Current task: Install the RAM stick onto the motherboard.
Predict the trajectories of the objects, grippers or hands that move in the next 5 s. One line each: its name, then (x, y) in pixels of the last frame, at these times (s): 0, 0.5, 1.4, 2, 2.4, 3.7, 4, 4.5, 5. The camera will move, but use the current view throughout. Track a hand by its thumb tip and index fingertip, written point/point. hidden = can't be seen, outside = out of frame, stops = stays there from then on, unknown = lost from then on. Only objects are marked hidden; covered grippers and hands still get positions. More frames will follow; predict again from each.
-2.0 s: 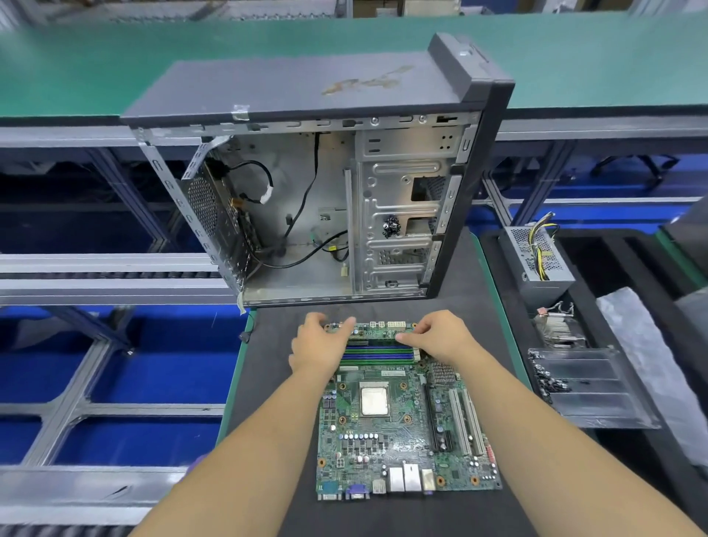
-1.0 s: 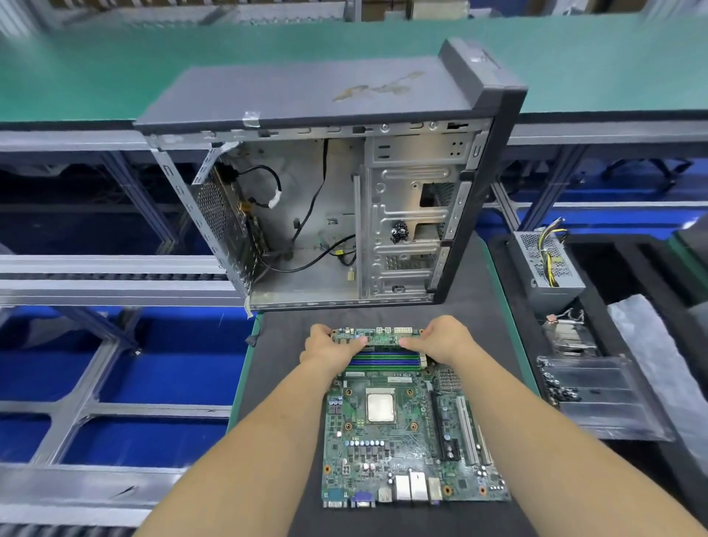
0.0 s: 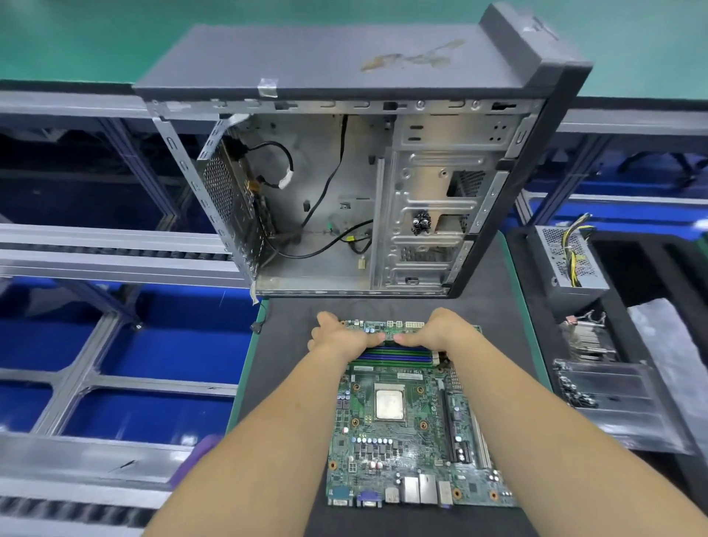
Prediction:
green motherboard: (416, 412) (416, 412) (416, 412) (416, 412) (416, 412) (432, 425) (564, 408) outside outside
green RAM stick: (389, 343) (391, 341) (391, 343) (391, 342) (391, 343) (398, 354) (518, 322) (662, 331) outside
left hand: (384, 335)/(336, 324) (359, 319)/(335, 327) (355, 333)/(343, 348) (341, 355)/(346, 341) (347, 359)/(334, 339) (359, 402)/(341, 392) (472, 362)/(447, 348) (618, 363)/(618, 360) (678, 361)/(663, 347)
right hand: (390, 338)/(430, 332) (419, 325)/(456, 338) (422, 339)/(456, 341) (457, 359)/(435, 348) (457, 347)/(451, 364) (479, 409)/(500, 399) (596, 395)/(623, 398) outside outside

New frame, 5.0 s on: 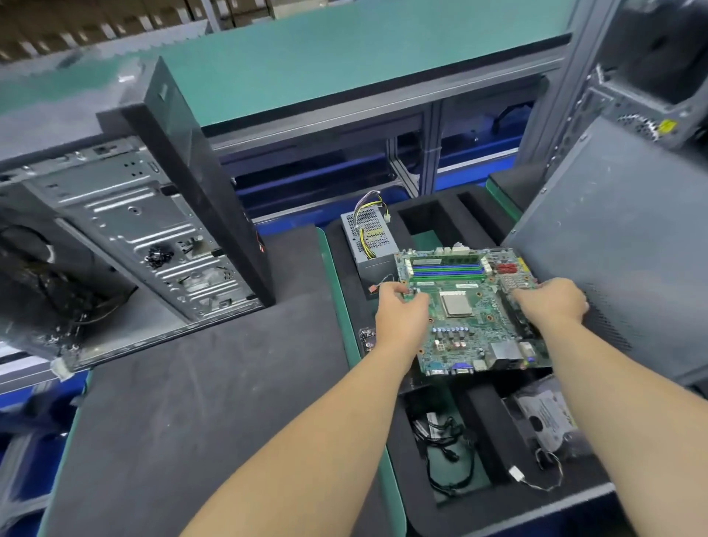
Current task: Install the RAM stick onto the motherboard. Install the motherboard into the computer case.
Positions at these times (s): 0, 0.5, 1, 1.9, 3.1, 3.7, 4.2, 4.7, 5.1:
green motherboard: (476, 308) (481, 314) (475, 316) (338, 360) stops
open grey computer case: (100, 238) (100, 238) (100, 238) (118, 238) (138, 320) (159, 350) (178, 362) (166, 364) (160, 358)
green RAM stick: (445, 260) (450, 269) (447, 269) (421, 277) stops
left hand: (420, 299)/(412, 291) (429, 311)/(420, 305) (407, 300)/(410, 295) (77, 328)/(75, 310) (131, 386)/(111, 350) (99, 375)/(94, 357) (117, 373)/(117, 381) (42, 368)/(51, 310) (8, 414)/(25, 386)
right hand: (512, 296)/(524, 309) (520, 305)/(536, 296) (500, 266)/(497, 271) (206, 241)/(249, 215) (245, 291)/(261, 278) (253, 313)/(288, 296) (260, 307)/(295, 302) (246, 319)/(279, 283) (249, 270)/(253, 243)

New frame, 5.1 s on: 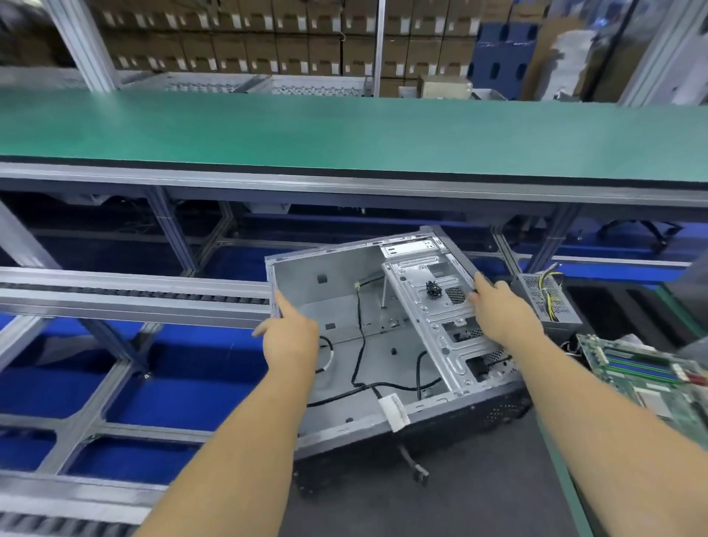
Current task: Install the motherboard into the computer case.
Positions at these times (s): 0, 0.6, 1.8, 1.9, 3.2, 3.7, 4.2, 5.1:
open grey computer case: (387, 343) (390, 353) (397, 364) (395, 362) (402, 356) stops
long black cable: (362, 349) (362, 349) (362, 349) (362, 349) (438, 332) (437, 360) (432, 361) (396, 325)
black cable with white label: (343, 395) (343, 395) (343, 395) (343, 395) (330, 397) (333, 372) (332, 390) (323, 350)
left hand: (282, 344)/(286, 327) (319, 341)/(302, 347) (383, 425)/(365, 419) (384, 400)/(369, 395) (338, 350)/(316, 354) (364, 386)/(369, 368) (308, 363)/(314, 355) (349, 322)/(353, 330)
right hand: (478, 297)/(479, 275) (406, 380)/(420, 404) (459, 339)/(491, 355) (466, 341)/(477, 331) (436, 353)/(429, 358) (436, 376)/(443, 393) (421, 365)/(424, 385) (414, 349)/(414, 341)

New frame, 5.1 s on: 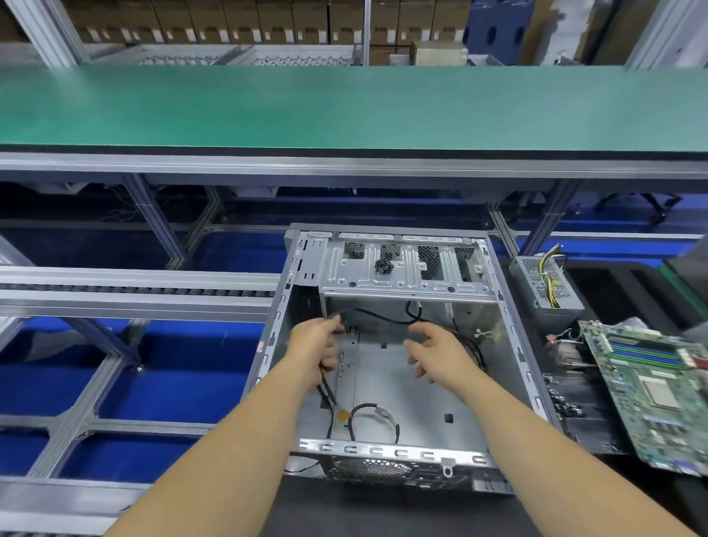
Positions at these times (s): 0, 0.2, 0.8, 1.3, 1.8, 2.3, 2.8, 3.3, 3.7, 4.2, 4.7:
long black cable: (387, 319) (389, 313) (389, 330) (393, 334) (379, 334) (396, 347) (400, 343) (405, 350) (402, 349) (387, 329) (390, 322)
left hand: (335, 318)/(340, 327) (332, 308)/(339, 310) (336, 322)/(346, 325) (358, 317)/(356, 311) (372, 338)/(363, 335) (381, 360)/(367, 346) (387, 346)/(384, 337) (385, 342)/(380, 332) (380, 342)/(373, 339) (367, 324)/(364, 321) (369, 325)/(361, 320)
right hand: (406, 345)/(406, 335) (396, 339)/(410, 328) (389, 358)/(405, 346) (426, 331)/(452, 333) (396, 305)/(404, 304) (409, 307)/(411, 313) (393, 311)/(391, 306) (431, 313)/(433, 308) (419, 328)/(422, 336) (402, 338)/(400, 334) (395, 309)/(396, 303)

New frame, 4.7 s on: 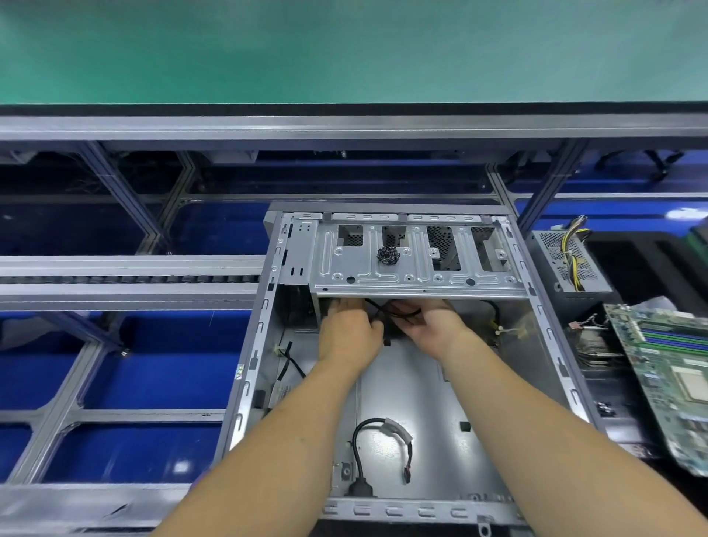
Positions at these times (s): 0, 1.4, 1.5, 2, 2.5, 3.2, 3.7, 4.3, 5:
long black cable: (393, 313) (412, 326) (411, 326) (392, 312) (389, 319) (393, 325) (405, 325) (397, 326) (397, 326)
short black cable with white tag: (378, 421) (378, 421) (378, 421) (378, 421) (378, 421) (378, 421) (378, 421) (392, 411) (353, 388)
left hand: (370, 320)/(359, 313) (380, 349)/(379, 336) (373, 343)/(376, 335) (353, 313)/(348, 323) (367, 327)/(351, 314) (377, 333)/(363, 324) (386, 340)/(378, 347) (389, 425)/(388, 414) (330, 394)/(332, 378)
right hand: (398, 299)/(400, 293) (449, 311)/(448, 314) (449, 312)/(448, 308) (443, 298)/(444, 288) (416, 322)/(411, 316) (424, 326)/(432, 319) (408, 338)/(424, 361) (409, 417)/(417, 429) (443, 409)/(438, 419)

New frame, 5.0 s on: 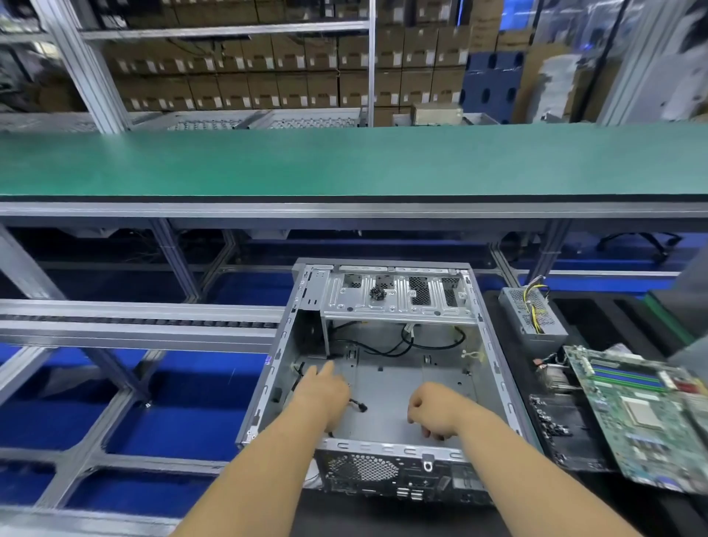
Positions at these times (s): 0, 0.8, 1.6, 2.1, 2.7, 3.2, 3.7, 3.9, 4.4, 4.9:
green motherboard: (655, 414) (655, 414) (655, 414) (652, 425) (637, 426) (639, 424) (657, 398) (636, 366) (431, 299) (397, 349)
green RAM stick: (624, 365) (624, 365) (624, 365) (623, 368) (613, 369) (615, 366) (636, 337) (614, 306) (405, 249) (358, 299)
short black cable with white tag: (350, 401) (327, 424) (356, 418) (376, 414) (376, 414) (376, 414) (376, 414) (376, 414) hidden hidden
left hand: (331, 401)/(334, 392) (306, 440)/(301, 429) (519, 332)/(531, 321) (628, 421)/(609, 400) (610, 412)/(592, 395) (612, 403)/(593, 387) (620, 370)/(604, 355) (592, 343)/(582, 328) (370, 285)/(357, 275) (313, 318)/(296, 319)
right hand: (418, 415)/(416, 427) (423, 419)/(419, 430) (547, 331)/(536, 302) outside outside outside outside outside (483, 302)/(518, 315) (441, 350)/(458, 346)

